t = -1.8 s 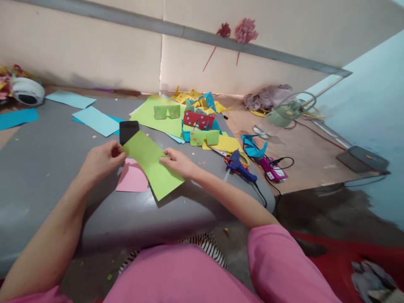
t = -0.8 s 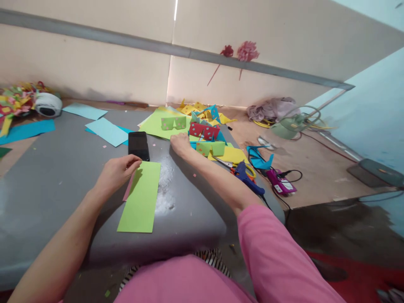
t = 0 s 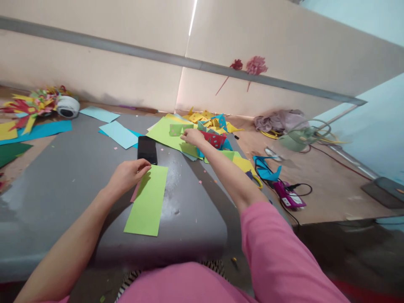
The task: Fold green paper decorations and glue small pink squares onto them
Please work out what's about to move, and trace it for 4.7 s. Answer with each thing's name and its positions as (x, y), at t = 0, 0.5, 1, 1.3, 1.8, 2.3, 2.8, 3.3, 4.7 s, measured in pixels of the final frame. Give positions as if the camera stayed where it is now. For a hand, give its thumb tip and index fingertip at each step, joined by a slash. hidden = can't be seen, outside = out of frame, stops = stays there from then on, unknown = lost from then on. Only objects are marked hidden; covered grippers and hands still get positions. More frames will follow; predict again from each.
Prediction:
large green paper sheet: (172, 135) (169, 129) (216, 108) (229, 217) (217, 214) (210, 208) (201, 211) (205, 192) (193, 199)
left hand: (148, 166)/(150, 168) (163, 212)/(174, 191) (158, 182)/(159, 161) (160, 203)/(167, 183) (165, 230)/(169, 217) (148, 217)/(149, 220) (141, 203)/(141, 203) (189, 226)/(179, 202) (153, 207)/(149, 208)
right hand: (179, 138)/(181, 134) (171, 133)/(172, 133) (224, 135)/(220, 134) (224, 205)/(215, 210) (219, 223)/(209, 220) (206, 208)/(212, 216) (201, 207)/(203, 211) (211, 187)/(205, 181) (204, 201)/(217, 206)

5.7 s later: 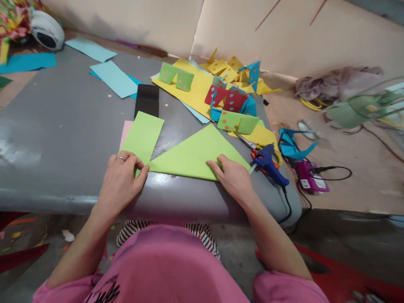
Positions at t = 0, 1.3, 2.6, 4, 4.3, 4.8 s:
left hand: (146, 166)/(140, 169) (136, 168)/(144, 155) (187, 194)/(176, 161) (188, 194)/(182, 165) stops

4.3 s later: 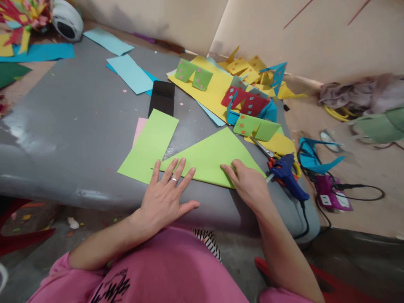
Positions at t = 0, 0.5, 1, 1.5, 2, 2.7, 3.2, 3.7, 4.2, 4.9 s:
large green paper sheet: (213, 158) (214, 158) (214, 159) (215, 159) (215, 159) (232, 165) (236, 167) (234, 169) (237, 171) (237, 177)
left hand: (199, 201)/(195, 168) (199, 201)/(195, 168) (199, 203)/(196, 171) (197, 201)/(196, 172) (198, 201)/(196, 173) (189, 201)/(195, 174) (187, 202)/(197, 174) (229, 224)/(225, 186) (202, 222)/(194, 176) unknown
right hand: (223, 166)/(230, 173) (224, 166)/(230, 173) (223, 166)/(229, 173) (225, 166)/(229, 174) (228, 168)/(231, 163) (184, 221)/(195, 182) (214, 228)/(230, 190) (231, 229)/(243, 193) (231, 222)/(243, 193) (231, 218)/(241, 193)

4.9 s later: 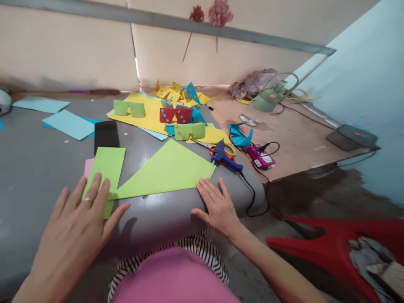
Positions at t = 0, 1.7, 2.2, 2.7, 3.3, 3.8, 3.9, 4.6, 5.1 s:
large green paper sheet: (169, 170) (169, 170) (169, 170) (169, 170) (169, 170) (167, 172) (161, 171) (159, 218) (156, 209)
right hand: (192, 209)/(195, 184) (181, 218)/(176, 217) (173, 276)/(160, 254) (225, 294)/(170, 289) (200, 182)/(202, 180) (207, 182)/(206, 177) (212, 175)/(212, 171) (202, 211)/(192, 206) (198, 213)/(186, 204)

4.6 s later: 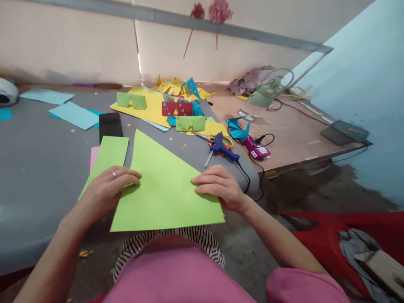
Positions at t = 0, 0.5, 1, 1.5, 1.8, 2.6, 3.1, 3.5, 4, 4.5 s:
large green paper sheet: (163, 189) (160, 187) (156, 184) (162, 178) (162, 178) (162, 178) (158, 170) (159, 164) (158, 161) (155, 161)
blue hot glue gun: (222, 147) (222, 147) (222, 147) (222, 147) (217, 145) (218, 138) stops
left hand: (124, 180)/(136, 183) (121, 195)/(142, 185) (176, 184)/(171, 160) (150, 168)/(152, 152) (143, 205)/(151, 182) (135, 218)/(145, 187) (138, 210)/(144, 190) (133, 176)/(131, 179) (137, 170)/(132, 173) (135, 173)/(130, 177)
right hand: (200, 190)/(192, 187) (197, 197)/(186, 188) (193, 198)/(183, 185) (195, 195)/(184, 187) (216, 164)/(217, 150) (194, 206)/(186, 185) (191, 187)/(188, 184) (188, 170)/(192, 175) (187, 163)/(195, 167) (183, 165)/(194, 170)

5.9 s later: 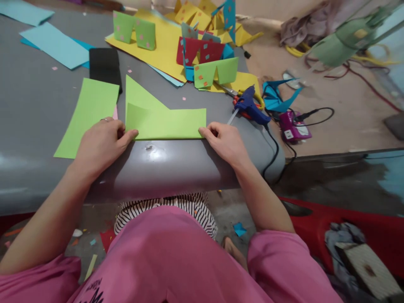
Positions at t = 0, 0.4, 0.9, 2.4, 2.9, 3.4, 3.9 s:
left hand: (137, 129)/(125, 140) (135, 131)/(124, 140) (135, 131)/(123, 139) (149, 141)/(163, 136) (165, 148)/(174, 136) (164, 148)/(173, 137) (174, 152)/(174, 136)
right hand: (201, 128)/(209, 139) (205, 124)/(211, 138) (205, 130)/(206, 137) (204, 134)/(205, 138) (203, 133)/(204, 137) (206, 136)/(203, 131) (186, 147)/(181, 138)

